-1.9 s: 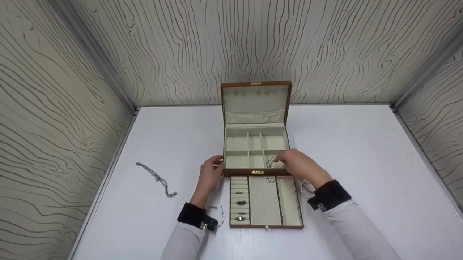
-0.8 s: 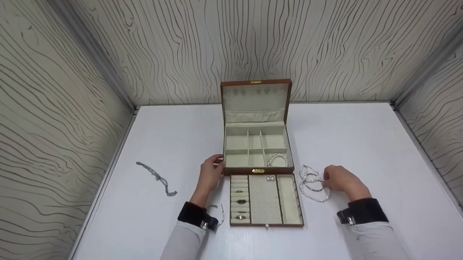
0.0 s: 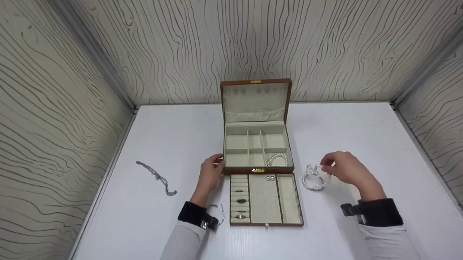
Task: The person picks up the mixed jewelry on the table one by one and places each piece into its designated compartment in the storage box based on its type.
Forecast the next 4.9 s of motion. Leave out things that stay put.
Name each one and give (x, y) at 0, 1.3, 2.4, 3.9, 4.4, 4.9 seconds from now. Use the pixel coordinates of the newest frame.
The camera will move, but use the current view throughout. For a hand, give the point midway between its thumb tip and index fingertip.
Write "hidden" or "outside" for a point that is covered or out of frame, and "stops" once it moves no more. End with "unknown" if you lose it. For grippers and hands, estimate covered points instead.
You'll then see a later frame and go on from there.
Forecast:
white pearl necklace: (315, 176) (304, 130) (275, 132) (272, 138) stops
right hand: (327, 174) (324, 128) (290, 132) (279, 153) (290, 145) (317, 169)

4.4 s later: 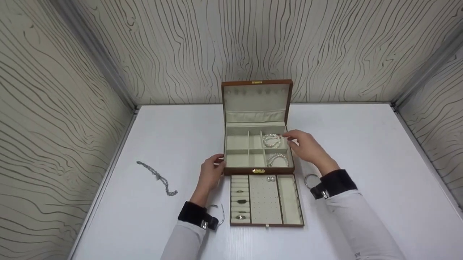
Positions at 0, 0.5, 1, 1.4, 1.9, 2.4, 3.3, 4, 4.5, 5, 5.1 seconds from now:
textured silver bangle: (313, 181) (313, 181) (314, 182) (314, 183) (317, 186) (316, 183) (291, 155) (261, 159) (258, 162) stops
right hand: (291, 146) (318, 170) (330, 189) (329, 191) (330, 189) (328, 184) (303, 156) (269, 160) (263, 162) stops

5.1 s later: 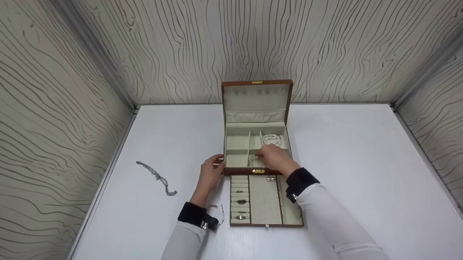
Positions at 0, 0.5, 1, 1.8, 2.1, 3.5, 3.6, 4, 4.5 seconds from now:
left hand: (230, 165) (230, 165) (230, 164) (230, 164) (230, 165) (204, 180) (204, 182) (205, 187) (206, 182)
right hand: (263, 164) (263, 164) (275, 154) (297, 151) stops

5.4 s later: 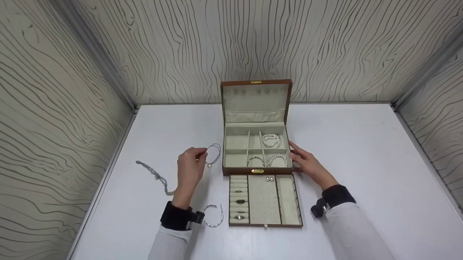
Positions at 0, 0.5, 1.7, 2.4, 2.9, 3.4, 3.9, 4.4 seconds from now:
thin silver bangle with charm: (212, 154) (231, 152) (238, 159) stops
left hand: (212, 158) (231, 157) (236, 166) (242, 167) (252, 165) (227, 169) (212, 205) (212, 212)

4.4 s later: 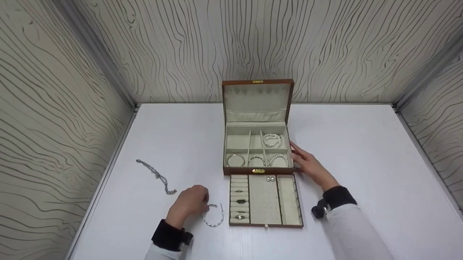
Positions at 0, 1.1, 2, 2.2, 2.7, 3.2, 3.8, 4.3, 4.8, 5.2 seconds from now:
twisted silver open bangle: (213, 214) (209, 197) (232, 157) (233, 147) (238, 140) (236, 139) (235, 141) (238, 141) stops
left hand: (212, 211) (211, 196) (229, 158) (232, 152) (237, 140) (236, 147) (237, 148) (238, 150) (241, 156) (243, 159)

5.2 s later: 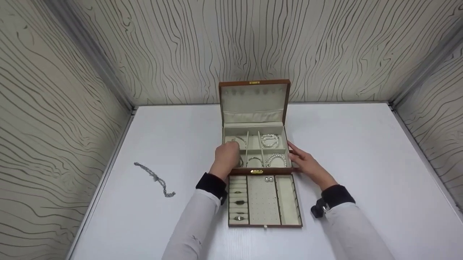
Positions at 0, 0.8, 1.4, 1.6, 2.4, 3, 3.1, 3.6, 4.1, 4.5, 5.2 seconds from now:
silver chain necklace with pendant: (156, 178) (156, 178) (156, 178) (156, 178) (157, 179) (155, 181) (153, 176) (151, 173) (153, 160) (163, 158) (177, 156)
left hand: (241, 160) (194, 161) (155, 171) (152, 178) (150, 184) (148, 173) (148, 168) (147, 157) (151, 145) (165, 142) (178, 138)

